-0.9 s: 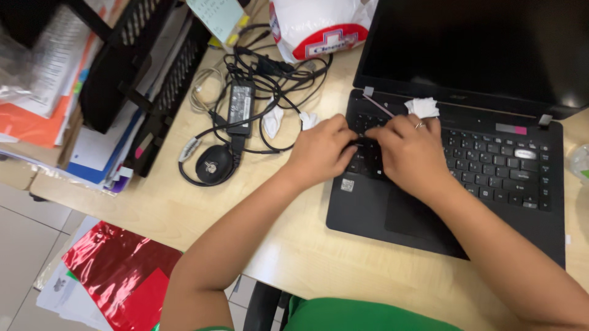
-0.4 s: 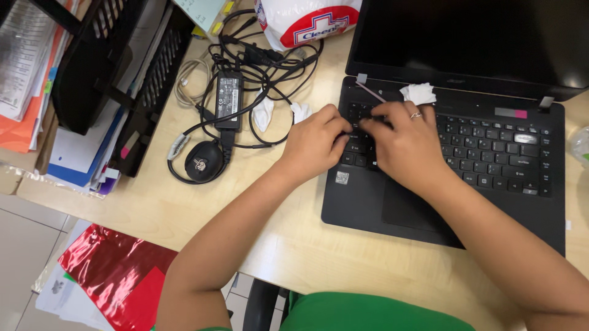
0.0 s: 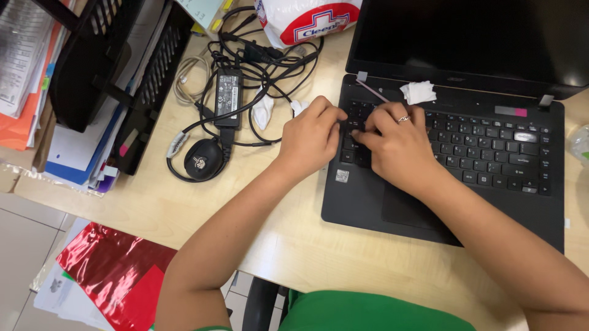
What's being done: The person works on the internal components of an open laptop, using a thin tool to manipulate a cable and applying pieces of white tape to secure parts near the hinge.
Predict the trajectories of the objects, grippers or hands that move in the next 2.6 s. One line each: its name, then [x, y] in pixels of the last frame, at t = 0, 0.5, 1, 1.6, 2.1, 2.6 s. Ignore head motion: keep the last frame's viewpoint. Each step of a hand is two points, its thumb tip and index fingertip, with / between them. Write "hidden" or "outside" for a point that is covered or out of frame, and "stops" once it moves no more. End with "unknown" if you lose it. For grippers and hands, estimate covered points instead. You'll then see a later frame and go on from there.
left hand: [336, 125]/[341, 119] [336, 128]/[341, 121] [345, 134]/[346, 127] [348, 132]/[345, 129] [349, 127]/[346, 125] [350, 125]/[345, 123]
right hand: [371, 141]/[356, 137] [373, 139]/[359, 136] [390, 125]/[371, 118] [359, 142]/[358, 131] [361, 136]/[363, 131] [366, 125]/[368, 121]

